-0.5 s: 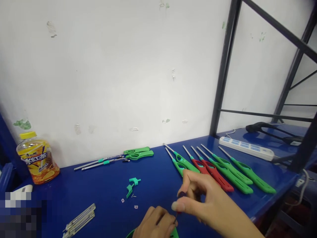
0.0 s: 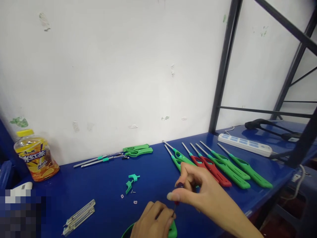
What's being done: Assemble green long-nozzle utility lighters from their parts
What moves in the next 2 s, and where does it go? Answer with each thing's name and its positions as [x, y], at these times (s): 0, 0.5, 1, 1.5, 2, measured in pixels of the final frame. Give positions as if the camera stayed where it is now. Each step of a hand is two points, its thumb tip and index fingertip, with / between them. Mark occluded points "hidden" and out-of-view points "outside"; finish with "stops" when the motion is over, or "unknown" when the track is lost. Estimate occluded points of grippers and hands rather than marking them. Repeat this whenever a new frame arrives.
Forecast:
small screwdriver with red and clear handle: [178, 194] [181, 198] [181, 200] [178, 199] [175, 208]
green long-nozzle lighter: hidden [142, 235] outside outside outside
right hand: [164, 194]/[179, 192] [165, 188]/[184, 189] [175, 181]/[191, 190] [174, 191]/[184, 187] [174, 191]/[172, 207]

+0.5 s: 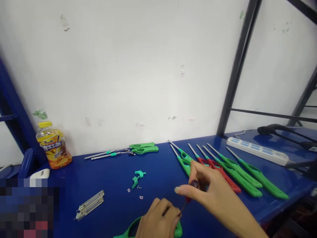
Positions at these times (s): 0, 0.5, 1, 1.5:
small screwdriver with red and clear handle: [189, 197] [187, 200] [185, 198] [183, 206]
green long-nozzle lighter: [146, 229] [141, 236] [138, 235] [136, 232]
left hand: [167, 216]/[177, 218] [177, 221]/[179, 217] [167, 220]/[178, 218] [161, 219]/[177, 222]
right hand: [173, 186]/[191, 189] [183, 180]/[198, 191] [182, 190]/[191, 187] [182, 189]/[178, 205]

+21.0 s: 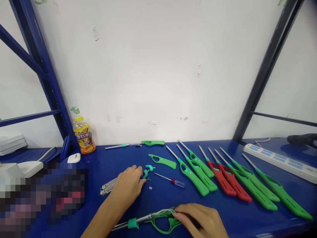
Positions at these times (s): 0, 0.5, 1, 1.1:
green lighter body with nozzle and exposed wiring: hidden [163, 219] [167, 219] [169, 218]
teal plastic trigger piece: [145, 174] [153, 203] [161, 227] [161, 227]
left hand: [141, 177]/[141, 178] [146, 204]/[144, 219] [151, 218]/[155, 221] outside/[161, 225]

